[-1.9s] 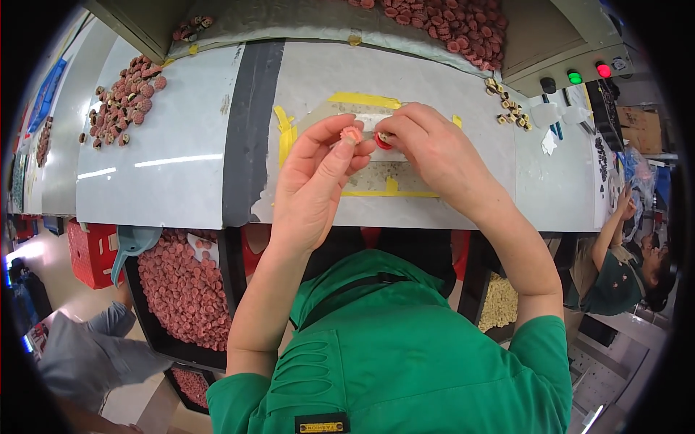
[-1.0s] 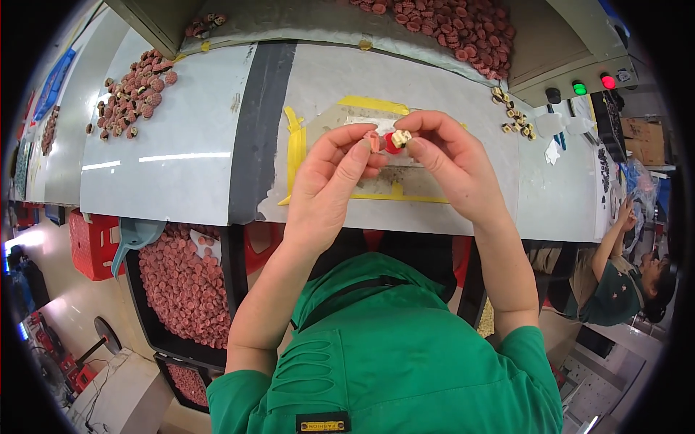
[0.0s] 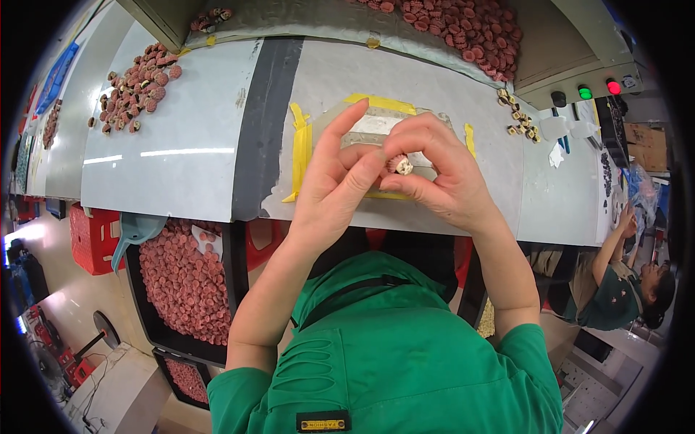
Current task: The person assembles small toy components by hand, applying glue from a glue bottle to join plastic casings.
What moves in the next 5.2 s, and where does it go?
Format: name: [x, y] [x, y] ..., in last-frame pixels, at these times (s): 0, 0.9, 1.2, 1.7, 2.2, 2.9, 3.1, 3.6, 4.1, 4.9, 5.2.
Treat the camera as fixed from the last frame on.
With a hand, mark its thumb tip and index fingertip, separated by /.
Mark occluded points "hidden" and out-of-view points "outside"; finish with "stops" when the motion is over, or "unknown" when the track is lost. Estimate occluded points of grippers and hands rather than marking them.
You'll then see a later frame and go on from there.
translucent glue bottle: [554, 127] [554, 127] [554, 127] [554, 127] [554, 127] [554, 127] [554, 127] [554, 127] [564, 120] [453, 152] [447, 149]
pink plastic casing: [394, 164] [423, 182] hidden hidden hidden hidden hidden hidden hidden hidden hidden
cream and black toy piece: [404, 166] [416, 183] [299, 117] hidden hidden hidden hidden hidden hidden hidden hidden
left hand: [376, 154]/[360, 107] [410, 164]/[411, 136] [303, 126]/[307, 98] [159, 69]/[158, 63] [296, 41]/[310, 22] [359, 35]/[369, 18] [367, 38]/[378, 22] [336, 27]/[338, 8] [346, 20]/[343, 2] [353, 12]/outside [347, 11]/outside
right hand: [389, 185]/[388, 153] [433, 187]/[408, 173] [460, 180]/[447, 180] [508, 190]/[500, 200] [567, 188]/[571, 181] [553, 147]/[563, 142] [553, 146]/[562, 137] [559, 157]/[565, 152] [553, 118]/[557, 120] [446, 173]/[462, 145] [442, 169]/[458, 143]

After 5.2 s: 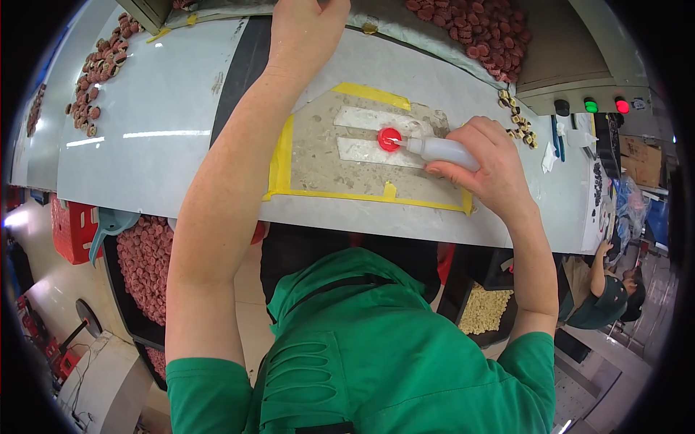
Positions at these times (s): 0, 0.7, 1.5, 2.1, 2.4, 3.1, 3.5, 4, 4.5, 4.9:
translucent glue bottle: [446, 152] [568, 142] [558, 128] stops
pink plastic casing: hidden hidden hidden hidden hidden hidden [376, 102] [371, 134] [363, 130] [381, 140]
cream and black toy piece: hidden hidden [546, 141] hidden hidden hidden [498, 160] [409, 137] [395, 135] [420, 129]
left hand: outside outside [359, 16]/outside outside outside outside [391, 115]/[391, 80] [355, 137]/[371, 111] [365, 144]/[364, 113] [365, 143]/[382, 126]
right hand: [437, 170]/[457, 144] [562, 140]/[563, 134] [542, 147]/[546, 143] [501, 163]/[496, 151] [494, 165]/[488, 156] [492, 165]/[490, 153] [506, 169]/[507, 159] [425, 147]/[425, 132] [411, 144]/[409, 130] [431, 144]/[424, 124]

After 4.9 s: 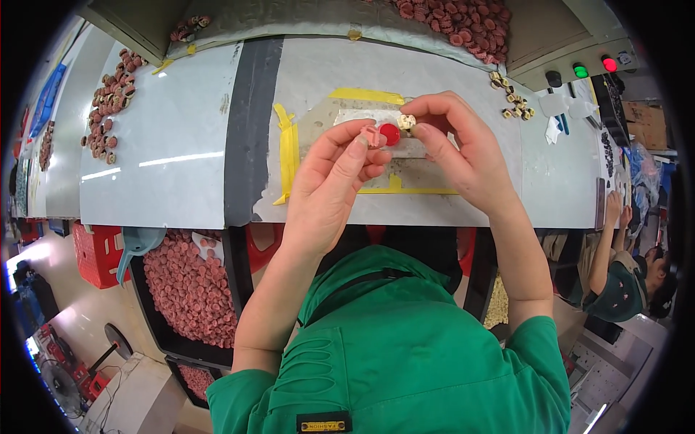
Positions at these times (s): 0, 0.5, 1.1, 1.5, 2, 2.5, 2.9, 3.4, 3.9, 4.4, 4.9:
pink plastic casing: [371, 137] [385, 146] [401, 167] [419, 183] [443, 183] [444, 187] [447, 187] hidden hidden hidden hidden
cream and black toy piece: [406, 122] [396, 147] [408, 167] [421, 186] [436, 182] [438, 186] [442, 187] hidden hidden hidden hidden
pink plastic casing: hidden hidden hidden hidden hidden hidden hidden hidden hidden [346, 35] [364, 153]
cream and black toy piece: hidden hidden hidden hidden hidden hidden hidden [516, 112] [497, 127] [497, 130] [452, 130]
left hand: [356, 142]/[372, 124] [383, 161]/[386, 136] [389, 167]/[384, 120] [424, 183]/[414, 133] [434, 174]/[439, 146] [439, 177]/[439, 144] [440, 180]/[439, 146] [232, 103]/[231, 85] [369, 25]/[368, 10] [359, 45]/[356, 21] [364, 161]/[366, 129]
right hand: [419, 133]/[409, 116] [406, 159]/[403, 141] [407, 177]/[412, 144] [418, 204]/[422, 176] [455, 193]/[439, 175] [454, 196]/[436, 178] [458, 192]/[436, 179] [510, 137]/[507, 126] [502, 139]/[504, 129] [499, 139]/[501, 125] [466, 134]/[463, 122]

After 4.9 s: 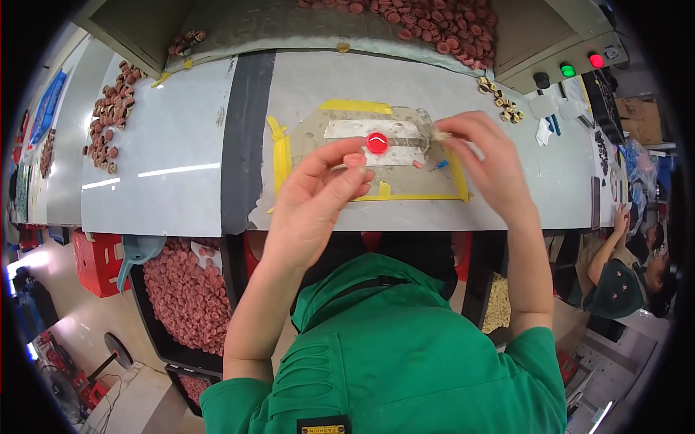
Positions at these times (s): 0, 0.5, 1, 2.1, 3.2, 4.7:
pink plastic casing: [354, 161] [349, 156] [357, 160] [385, 181] [412, 196] hidden
cream and black toy piece: [440, 136] [374, 143] [386, 139] [393, 182] [411, 195] hidden
left hand: [354, 168]/[356, 137] [342, 165]/[349, 140] [344, 164]/[351, 141] [369, 178]/[352, 135] [409, 183]/[408, 155] [373, 138]/[370, 113]
right hand: [454, 139]/[451, 128] [391, 150]/[383, 138] [400, 147]/[390, 133] [382, 198]/[382, 171] [425, 194]/[412, 188] [479, 131]/[473, 121]

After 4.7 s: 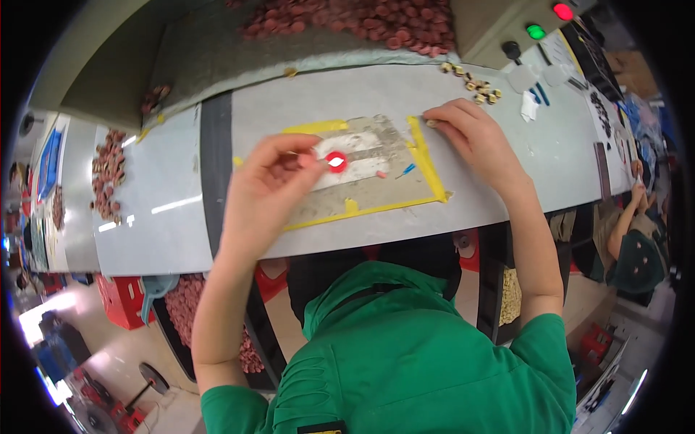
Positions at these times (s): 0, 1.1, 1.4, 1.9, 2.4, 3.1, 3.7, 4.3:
pink plastic casing: [307, 158] [275, 190] [278, 195] [307, 181] [314, 187] [333, 192] [349, 202] [365, 212]
cream and black toy piece: [431, 123] [342, 159] [333, 159] [334, 161] [322, 180] [339, 192] [349, 202] [359, 211]
left hand: [324, 164]/[319, 139] [264, 191]/[278, 158] [266, 198]/[275, 167] [298, 191]/[303, 161] [295, 191]/[310, 170] [331, 204]/[327, 180] [354, 211]/[339, 159] [349, 201]/[359, 168]
right hand: [448, 127]/[440, 118] [350, 169]/[350, 156] [345, 164]/[343, 152] [346, 166]/[344, 157] [342, 185]/[328, 169] [350, 203]/[346, 182] [352, 233]/[348, 211] [378, 214]/[359, 202]

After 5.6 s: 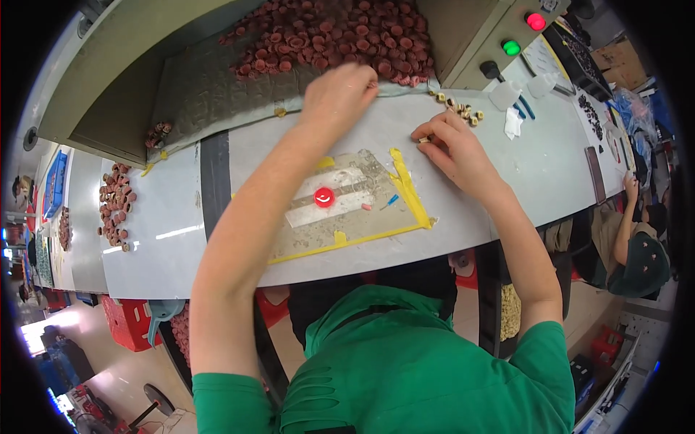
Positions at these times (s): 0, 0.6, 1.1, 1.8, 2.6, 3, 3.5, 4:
pink plastic casing: hidden [274, 204] [307, 216] [296, 217] [312, 223] [327, 237] [353, 238] [356, 243]
cream and black toy piece: [424, 140] [429, 164] [364, 185] [327, 196] [315, 225] [333, 235] [346, 239] [351, 242]
left hand: [375, 91]/[370, 82] [279, 211]/[276, 182] [308, 229]/[307, 197] [283, 227]/[291, 200] [310, 237]/[305, 216] [307, 231]/[298, 191] [332, 235]/[341, 199] [343, 236]/[348, 203]
right hand: [430, 147]/[424, 135] [442, 168]/[438, 158] [379, 185]/[372, 173] [339, 198]/[334, 188] [326, 233]/[322, 218] [325, 253]/[323, 233] [358, 249]/[339, 228] [365, 245]/[347, 235]

